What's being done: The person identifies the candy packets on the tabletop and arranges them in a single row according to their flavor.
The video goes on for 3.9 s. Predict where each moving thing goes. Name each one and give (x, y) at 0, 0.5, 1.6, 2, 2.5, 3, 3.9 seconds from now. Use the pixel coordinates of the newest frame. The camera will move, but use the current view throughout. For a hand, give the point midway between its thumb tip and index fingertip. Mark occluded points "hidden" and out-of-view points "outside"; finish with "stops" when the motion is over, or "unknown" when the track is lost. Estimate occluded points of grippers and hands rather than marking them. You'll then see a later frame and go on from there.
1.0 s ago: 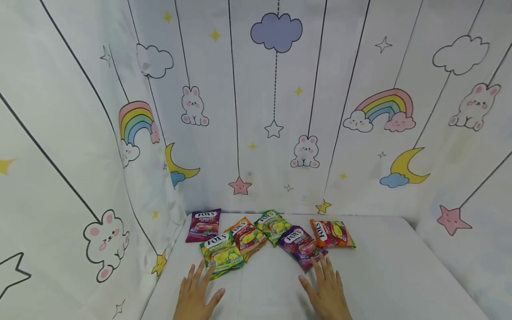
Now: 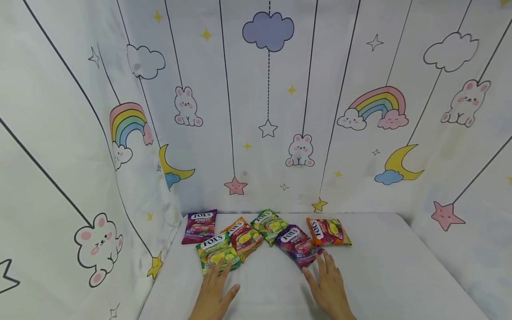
left hand: (236, 274) (243, 274) (262, 262) (266, 258) (272, 258) (276, 254) (281, 252)
right hand: (313, 262) (315, 260) (320, 254) (320, 253) (322, 253) (323, 250) (321, 249)

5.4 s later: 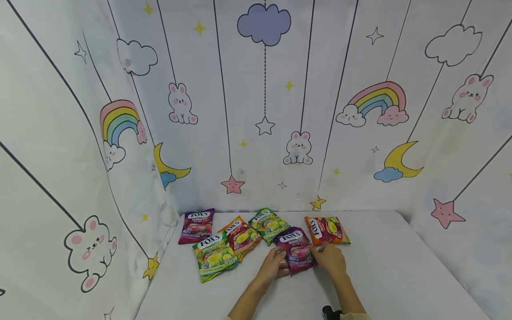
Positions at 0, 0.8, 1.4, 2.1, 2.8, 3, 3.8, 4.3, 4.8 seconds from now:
purple Fox's berries candy packet: (295, 250) (295, 251) (295, 252) (295, 251) (292, 251) (291, 249) (285, 249) (282, 250) (277, 250)
left hand: (284, 251) (286, 257) (285, 257) (284, 256) (280, 254) (278, 253) (271, 254) (267, 254) (260, 253)
right hand: (317, 255) (314, 257) (313, 257) (312, 256) (309, 254) (307, 252) (303, 254) (297, 253) (293, 247)

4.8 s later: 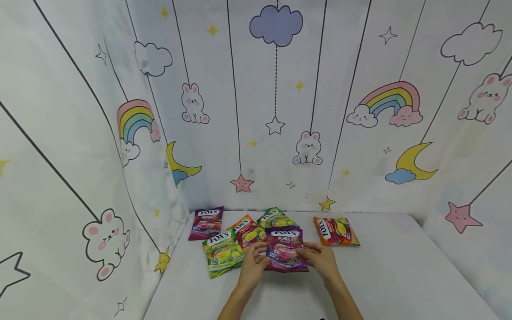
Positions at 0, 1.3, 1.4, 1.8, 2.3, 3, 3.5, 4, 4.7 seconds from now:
purple Fox's berries candy packet: (285, 249) (258, 258) (256, 259) (249, 263) (238, 268) (223, 276) (214, 281) (202, 287) (191, 292)
left hand: (269, 252) (240, 258) (238, 259) (229, 264) (218, 269) (204, 275) (193, 279) (181, 285) (169, 291)
right hand: (302, 247) (275, 257) (273, 259) (264, 263) (253, 269) (240, 279) (230, 285) (218, 291) (207, 297)

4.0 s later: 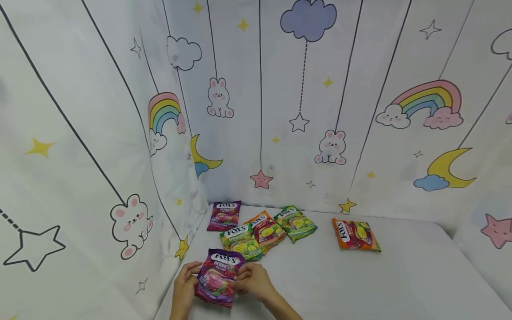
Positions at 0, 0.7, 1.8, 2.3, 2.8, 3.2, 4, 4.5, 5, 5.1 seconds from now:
purple Fox's berries candy packet: (219, 277) (208, 281) (202, 281) stops
left hand: (199, 274) (188, 278) (181, 278) (183, 280) (185, 282) (186, 282) (189, 276) stops
right hand: (234, 284) (224, 288) (218, 285) stops

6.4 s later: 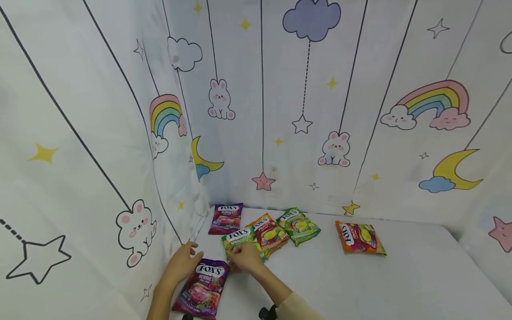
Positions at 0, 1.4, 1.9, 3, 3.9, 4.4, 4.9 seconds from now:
left hand: (200, 251) (210, 226) stops
right hand: (230, 260) (242, 232) (242, 229) (243, 228) (242, 225) stops

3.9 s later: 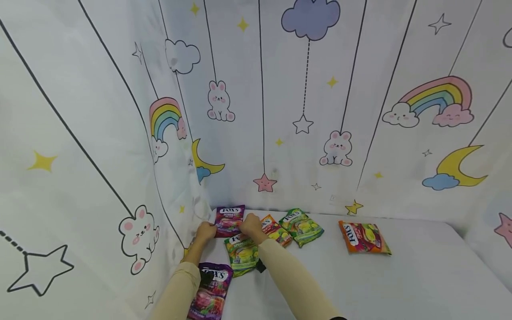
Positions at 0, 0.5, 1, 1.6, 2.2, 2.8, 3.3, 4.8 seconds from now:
right hand: (244, 228) (244, 229) (242, 227) (240, 224) (240, 221) (238, 221) (237, 220) (241, 223)

